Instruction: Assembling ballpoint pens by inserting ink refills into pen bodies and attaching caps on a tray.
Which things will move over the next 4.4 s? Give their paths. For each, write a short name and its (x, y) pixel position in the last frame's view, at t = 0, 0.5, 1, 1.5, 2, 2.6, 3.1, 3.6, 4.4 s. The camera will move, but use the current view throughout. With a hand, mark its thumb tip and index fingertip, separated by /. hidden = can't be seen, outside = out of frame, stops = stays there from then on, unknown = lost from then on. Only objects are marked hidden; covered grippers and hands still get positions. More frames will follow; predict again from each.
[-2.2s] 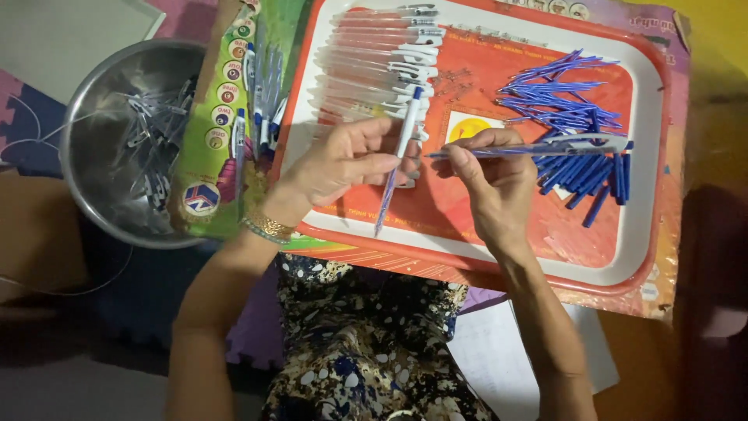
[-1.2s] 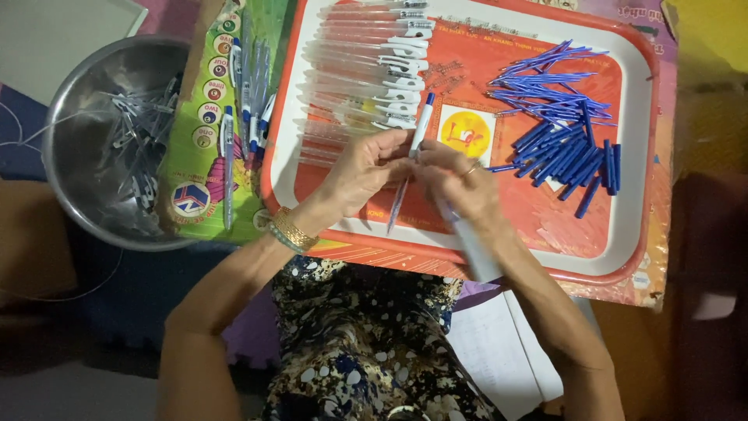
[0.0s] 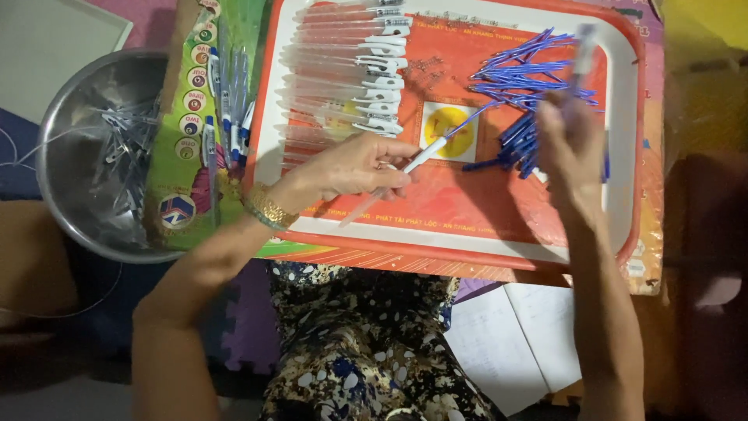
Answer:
clear pen with white clip and blue button: (576, 76) (580, 34) (565, 47) (617, 51) (478, 63) (503, 123) (484, 142) (470, 190) (507, 145)
clear pen with white clip: (395, 179) (399, 94) (360, 115) hidden hidden hidden hidden hidden hidden
clear pen with white clip: (212, 167) (212, 167) (212, 167) (212, 167) (199, 190) (265, 164) (363, 169) (374, 167) (395, 167)
left hand: (402, 184)/(426, 164) (405, 83)/(405, 88) (356, 106)/(372, 99) (208, 119)/(206, 96) (246, 162)/(219, 131) (304, 156)/(309, 117) (379, 173)/(390, 131) (393, 174)/(392, 133) (406, 171)/(415, 138)
right hand: (541, 110)/(543, 95) (537, 56)/(526, 62) (527, 69)/(516, 67) (595, 87)/(615, 31) (463, 93)/(455, 84) (443, 122)/(431, 141) (401, 151)/(410, 148) (398, 165)/(405, 158) (423, 143)/(432, 143)

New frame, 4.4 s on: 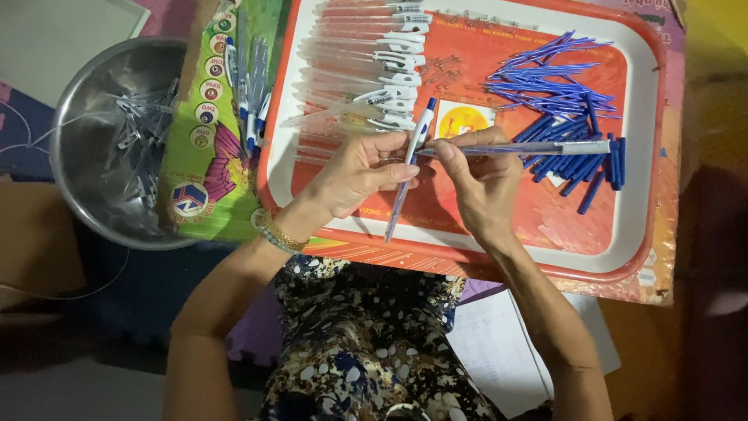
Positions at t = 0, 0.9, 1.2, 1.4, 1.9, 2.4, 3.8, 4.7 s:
clear pen with white clip and blue button: (520, 149) (524, 119) (627, 73) (665, 86) (672, 82) (673, 61) (610, 143) (500, 158)
clear pen with white clip: (410, 166) (424, 187) (420, 204) (416, 202) (407, 142) (394, 106) hidden hidden
clear pen with white clip: hidden hidden hidden hidden hidden hidden (257, 65) (403, 152)
left hand: (416, 172)/(427, 139) (425, 192)/(445, 156) (424, 208)/(455, 161) (418, 212)/(451, 159) (408, 129)/(411, 133) (386, 101)/(381, 112) (232, 91)/(228, 87) (410, 161)/(413, 132)
right hand: (435, 144)/(444, 145) (464, 134)/(453, 141) (586, 93)/(571, 116) (617, 112)/(603, 131) (631, 100)/(620, 115) (649, 79)/(642, 85) (558, 141)/(541, 154) (444, 167)/(418, 178)

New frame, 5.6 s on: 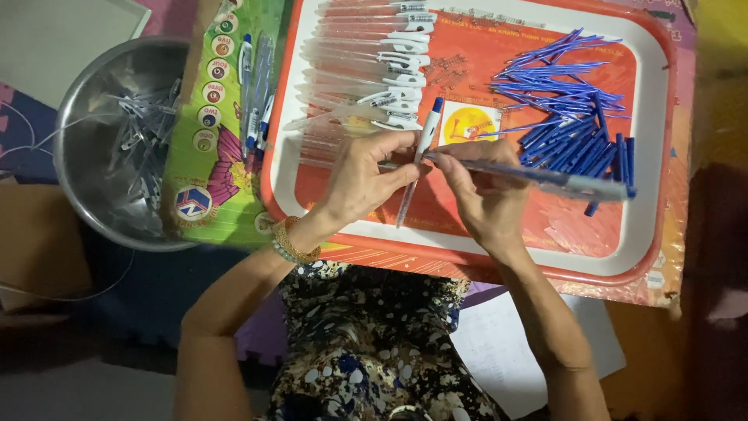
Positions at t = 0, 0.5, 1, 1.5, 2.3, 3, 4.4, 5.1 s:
clear pen with white clip and blue button: (532, 175) (592, 143) (685, 71) (610, 71) (514, 91) (467, 143) (654, 90) (430, 158)
clear pen with white clip: (420, 160) (424, 169) (409, 157) (414, 93) (382, 100) hidden hidden hidden
clear pen with white clip: hidden hidden hidden hidden hidden hidden (248, 70) (386, 128)
left hand: (424, 172)/(428, 142) (428, 177)/(437, 158) (409, 163)/(426, 147) (435, 82)/(424, 96) (383, 95)/(393, 96) (413, 154)/(424, 122) (243, 120)/(238, 110) (399, 156)/(387, 103)
right hand: (442, 159)/(450, 158) (500, 132)/(482, 118) (630, 79)/(609, 86) (598, 100)/(590, 111) (517, 101)/(512, 90) (482, 143)/(471, 135) (607, 105)/(578, 112) (423, 181)/(425, 186)

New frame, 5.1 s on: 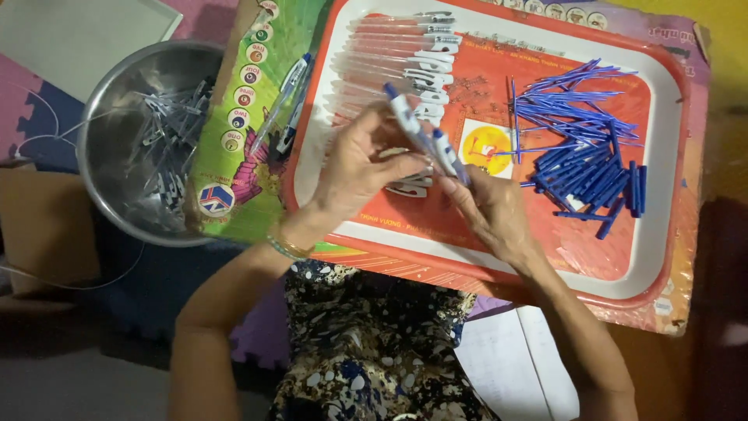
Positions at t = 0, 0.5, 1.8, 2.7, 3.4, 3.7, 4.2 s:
clear pen with white clip and blue button: (453, 164) (591, 162) (533, 235) (575, 96) (701, 105) (635, 124) (660, 84)
clear pen with white clip: (415, 131) (434, 148) (450, 166) (456, 195) (440, 181) (432, 165) (445, 110)
left hand: (426, 160)/(418, 106) (435, 157)/(447, 141) (455, 177)/(463, 156) (455, 197)/(474, 182) (434, 193)/(456, 181) (431, 167)/(449, 158) (426, 98)/(427, 104)
right hand: (445, 186)/(446, 191) (537, 152)/(498, 162) (466, 175)/(465, 173) (514, 142)/(504, 146) (663, 109)/(641, 125) (619, 150)/(623, 129) (614, 91)/(602, 90)

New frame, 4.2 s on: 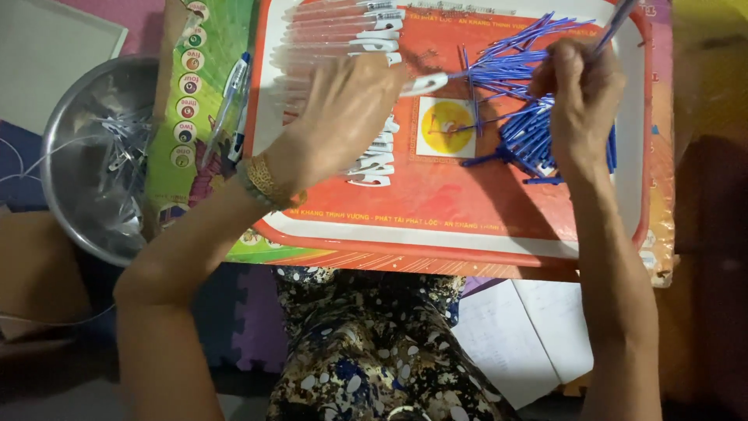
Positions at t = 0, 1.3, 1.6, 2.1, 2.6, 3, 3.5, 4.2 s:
clear pen with white clip and blue button: (608, 33) (629, 14) (611, 32) (611, 89) (525, 108) (516, 126) (525, 140) (515, 85)
clear pen with white clip: (226, 108) (226, 108) (234, 114) (289, 95) (395, 153) (396, 148) (403, 146) (410, 185)
left hand: (375, 82)/(378, 89) (351, 80)/(356, 50) (236, 93)/(230, 83) (296, 101)/(312, 60) (398, 166)/(405, 114) (400, 154)/(412, 124) (414, 159)/(418, 123) (415, 193)/(431, 145)
right hand: (564, 46)/(553, 48) (614, 56)/(613, 36) (592, 67)/(583, 57) (575, 89)/(538, 100) (412, 133)/(433, 125) (440, 125)/(451, 123) (426, 133)/(433, 131) (451, 119)/(446, 129)

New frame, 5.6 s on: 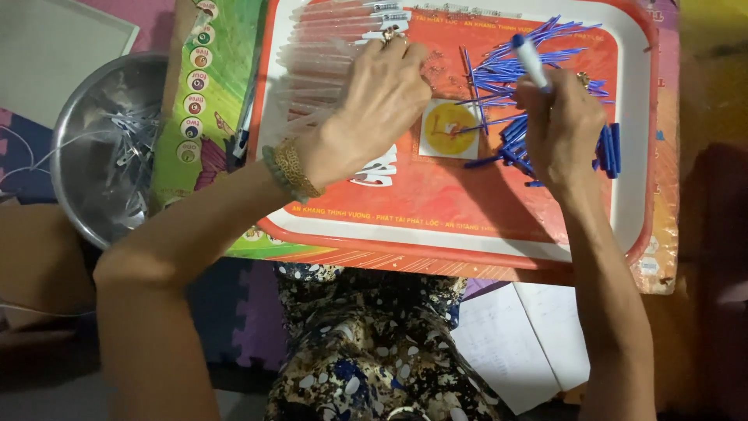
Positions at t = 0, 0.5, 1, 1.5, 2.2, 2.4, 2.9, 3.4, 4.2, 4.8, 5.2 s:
clear pen with white clip and blue button: (532, 68) (635, 31) (613, 29) (681, 69) (665, 124) (624, 88) (512, 1) outside outside outside outside
pair of clear and blue pens: (245, 117) (245, 117) (245, 117) (247, 118) (185, 171) (207, 191) (336, 190) (340, 225) stops
orange and white tray of pen parts: (450, 126) (450, 126) (450, 126) (450, 126) (430, 122) (393, 89) (290, 1) outside outside outside hidden
rectangular metal tray: hidden hidden hidden hidden hidden hidden hidden (5, 45) (154, 113) (90, 147) outside
left hand: (407, 87)/(403, 91) (318, 120)/(324, 90) (252, 115)/(245, 110) (251, 107)/(244, 108) (192, 211)/(189, 193) (203, 236)/(202, 208) (308, 218)/(311, 191) (39, 76)/(39, 125) (188, 212)/(172, 189) (154, 250)/(140, 236) (67, 224)/(63, 241)
right hand: (528, 79)/(532, 88) (580, 62)/(574, 65) (596, 79)/(595, 54) (661, 117)/(664, 118) (618, 153)/(618, 142) (577, 120)/(579, 114) (462, 35)/(474, 30) outside outside outside outside/(164, 27)

